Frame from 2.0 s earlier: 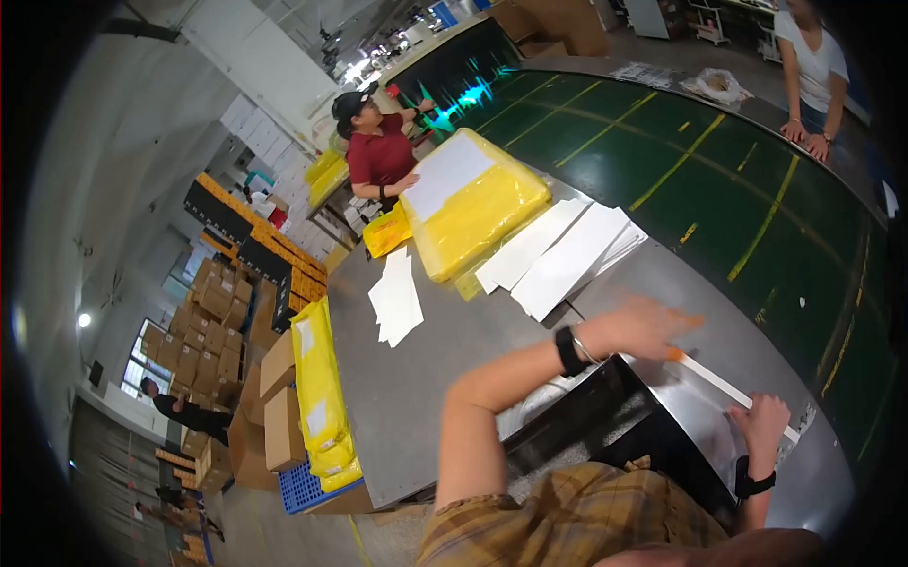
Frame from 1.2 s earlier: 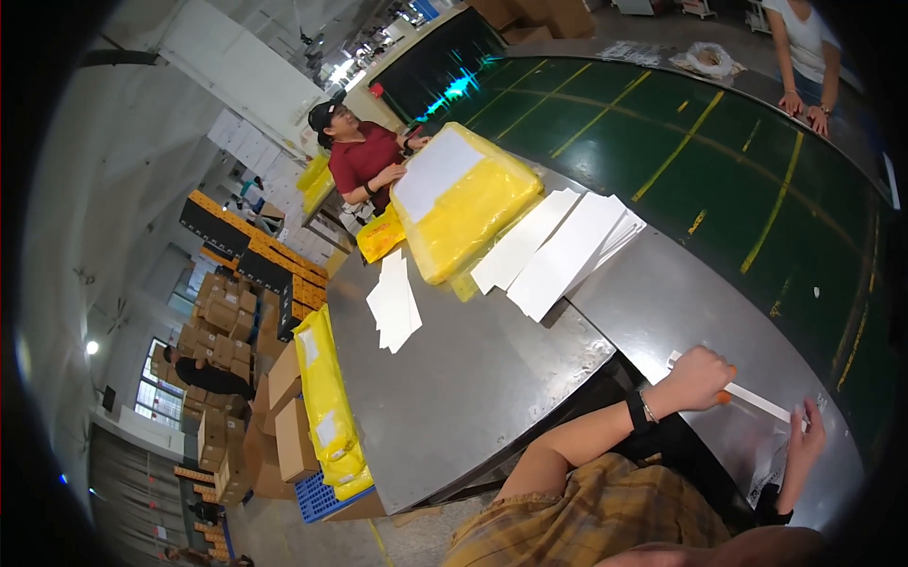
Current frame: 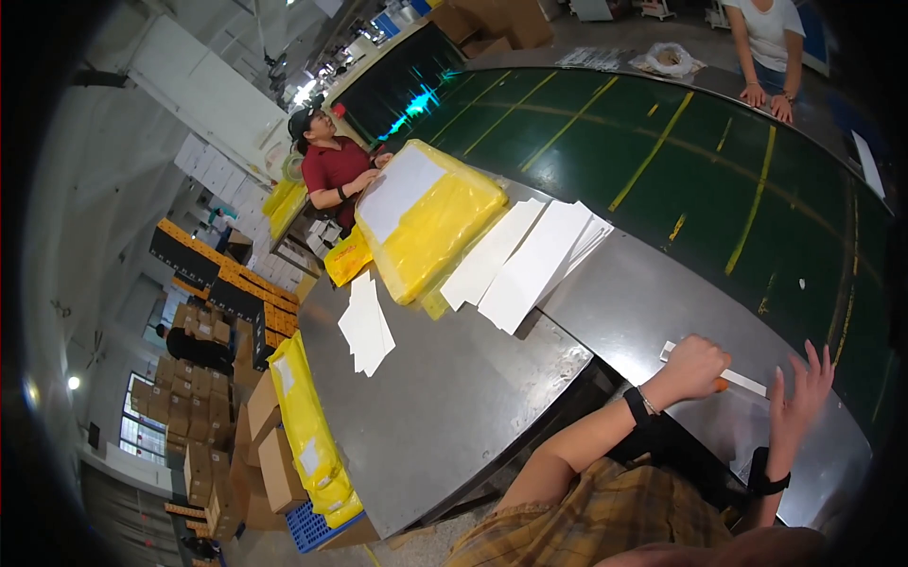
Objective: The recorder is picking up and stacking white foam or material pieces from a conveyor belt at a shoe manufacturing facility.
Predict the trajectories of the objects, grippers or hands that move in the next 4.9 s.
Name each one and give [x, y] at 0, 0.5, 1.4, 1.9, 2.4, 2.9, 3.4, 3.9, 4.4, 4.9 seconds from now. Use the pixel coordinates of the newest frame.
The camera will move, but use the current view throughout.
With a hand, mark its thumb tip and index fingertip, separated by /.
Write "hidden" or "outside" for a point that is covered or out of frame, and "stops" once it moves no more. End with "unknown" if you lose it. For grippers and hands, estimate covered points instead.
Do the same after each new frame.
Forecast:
left hand: [718, 385]/[709, 371] [718, 388]/[724, 355] [702, 338]/[692, 320] [720, 333]/[705, 332] [722, 328]/[707, 328] [735, 338]/[724, 331] [749, 369]/[734, 360] [741, 358]/[736, 349] [741, 358]/[737, 349] [738, 342]/[725, 340]
right hand: [791, 372]/[800, 357] [754, 367]/[759, 368] [749, 372]/[755, 378] [768, 370]/[769, 373] [769, 362]/[772, 370] [767, 369]/[771, 372] [759, 375]/[765, 372] [762, 366]/[765, 367] [762, 375]/[763, 379] [755, 369]/[756, 374]

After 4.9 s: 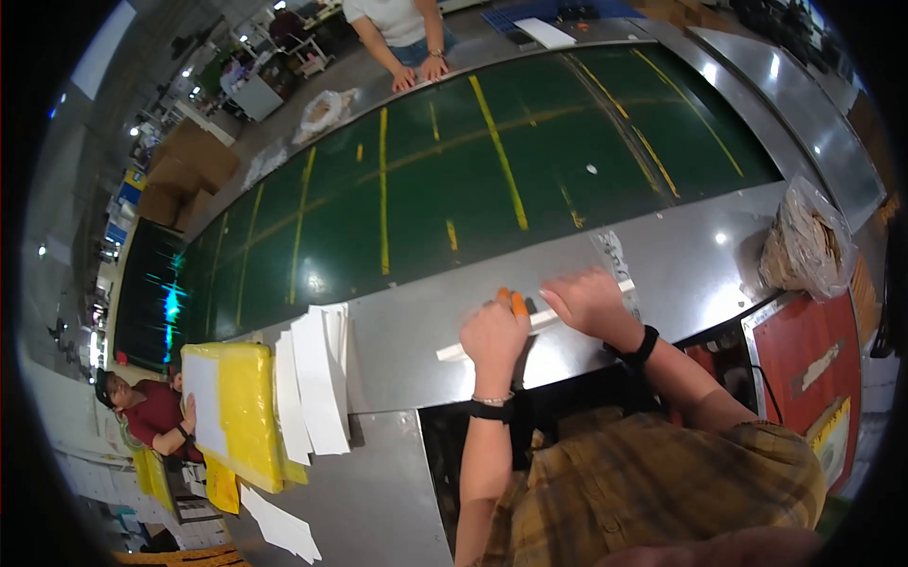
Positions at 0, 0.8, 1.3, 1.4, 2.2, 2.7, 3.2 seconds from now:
stack of long white sheets: [541, 320] [542, 322] [527, 315] [534, 321] [544, 315] [525, 316] [514, 328]
left hand: [512, 293]/[502, 300] [521, 301]/[510, 300] [479, 302]/[469, 305] [485, 308]/[475, 310] [455, 319]/[452, 310] [448, 342]/[427, 329] [434, 343]/[436, 330]
right hand: [547, 295]/[554, 294] [547, 336]/[553, 305] [545, 324]/[548, 299] [548, 325]/[550, 299] [595, 301]/[600, 289] [587, 292]/[585, 280] [584, 282]/[580, 288]

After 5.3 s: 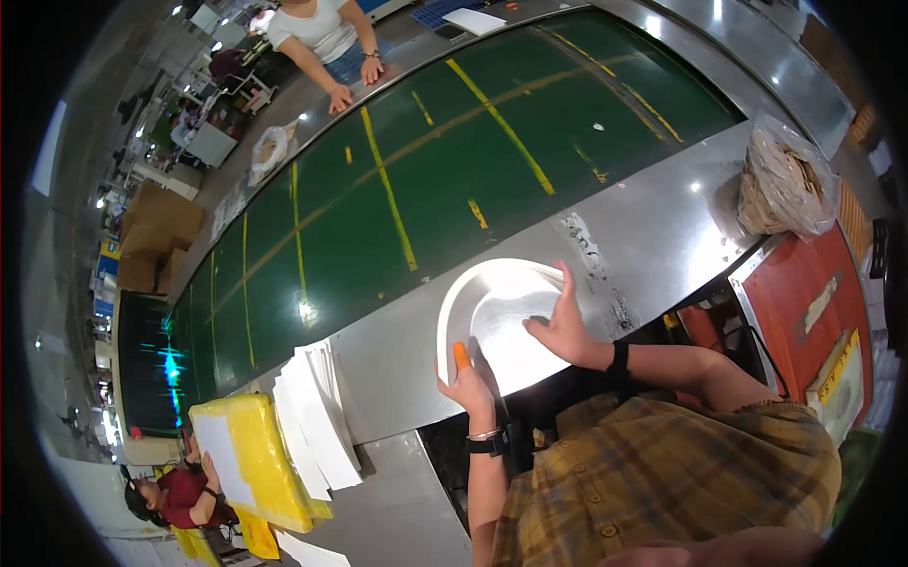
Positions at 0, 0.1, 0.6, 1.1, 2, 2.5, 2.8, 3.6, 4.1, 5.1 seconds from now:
stack of long white sheets: [470, 274] [471, 270] [462, 267] [462, 265] [450, 260] [464, 287] [482, 298] [501, 310] [502, 314] [499, 321]
left hand: [460, 345]/[449, 339] [463, 344]/[456, 340] [461, 343]/[456, 338] [462, 342]/[456, 340] [465, 338]/[457, 334] [470, 348]/[462, 340] [472, 364]/[462, 353] [451, 371]/[435, 363] [429, 362]/[408, 355] [429, 368]/[416, 359]
right hand: [529, 319]/[562, 263] [525, 318]/[559, 260] [514, 326]/[544, 259] [512, 323]/[546, 259] [514, 320]/[537, 250] [551, 255]/[580, 198] [544, 212]/[549, 182] [537, 221]/[543, 233] [555, 235]/[550, 231] [552, 244]/[545, 249]

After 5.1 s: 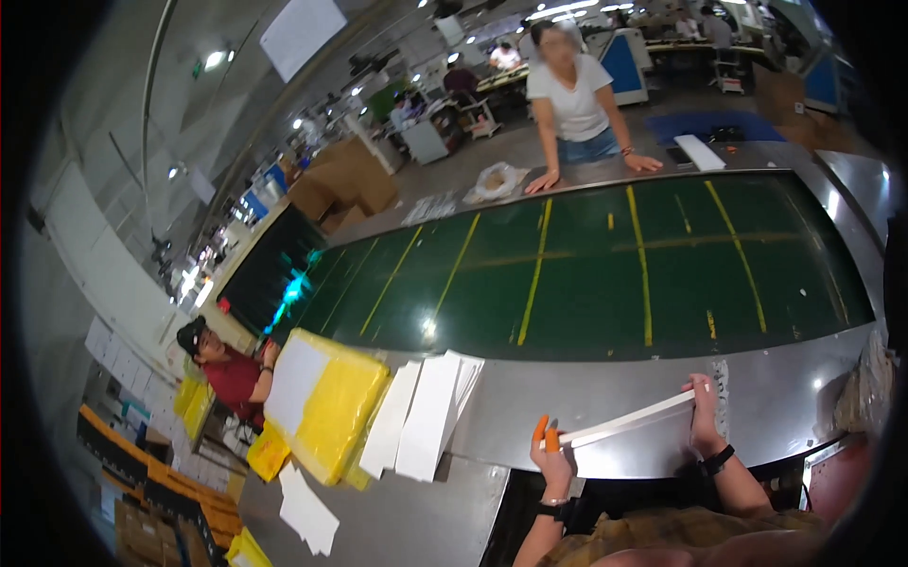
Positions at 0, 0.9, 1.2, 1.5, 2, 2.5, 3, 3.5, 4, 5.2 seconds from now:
stack of long white sheets: [629, 421] [630, 415] [632, 422] [628, 424] [624, 423] [624, 424] [627, 419] [626, 427] [622, 370] [620, 369]
left hand: [553, 429]/[545, 417] [555, 423]/[558, 414] [560, 429]/[559, 419] [556, 428]/[557, 417] [548, 431]/[544, 420] [545, 423]/[543, 413] [558, 423]/[554, 410] [585, 448]/[560, 417] [591, 416]/[580, 411] [586, 436]/[579, 431]
right hand: [697, 378]/[690, 381] [703, 366]/[693, 364] [707, 371]/[693, 373] [703, 379]/[691, 387] [699, 385]/[688, 385] [701, 383]/[691, 387] [702, 377]/[691, 382] [704, 380]/[693, 385] [679, 391]/[676, 380] [653, 413]/[685, 375]

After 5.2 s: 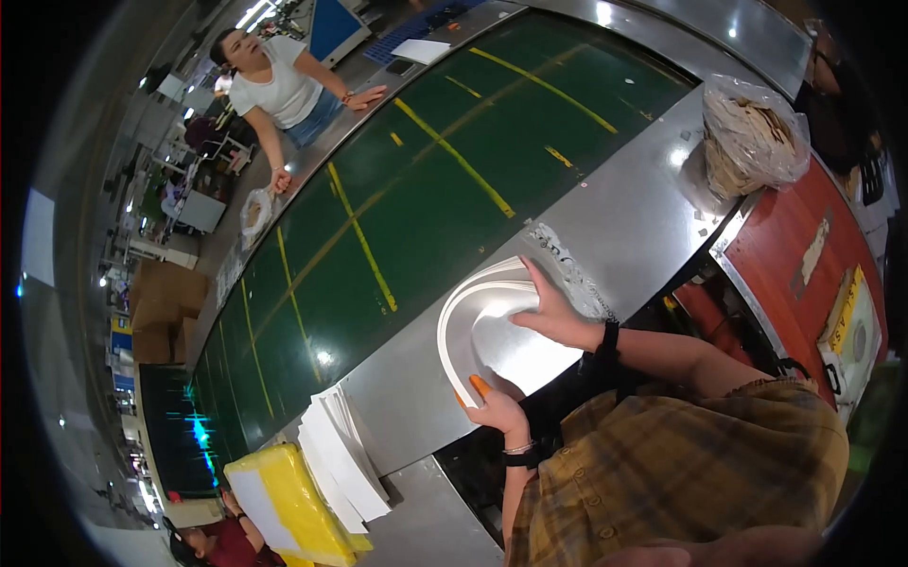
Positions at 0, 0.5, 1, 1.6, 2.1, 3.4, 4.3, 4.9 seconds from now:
stack of long white sheets: [451, 301] [457, 305] [454, 342] [500, 320] [492, 336] [504, 335] [513, 319] [510, 321]
left hand: [473, 379]/[466, 378] [476, 378]/[466, 377] [466, 397]/[452, 389] [463, 396]/[458, 382] [434, 399]/[417, 389] [440, 376]/[417, 376] [442, 366]/[437, 353] [440, 367]/[436, 354]
right hand: [515, 318]/[523, 258] [521, 298]/[527, 243] [522, 276]/[541, 229] [547, 229]/[554, 249] [541, 254]/[541, 263] [555, 247]/[548, 261] [567, 224]/[558, 238] [566, 228]/[558, 242]

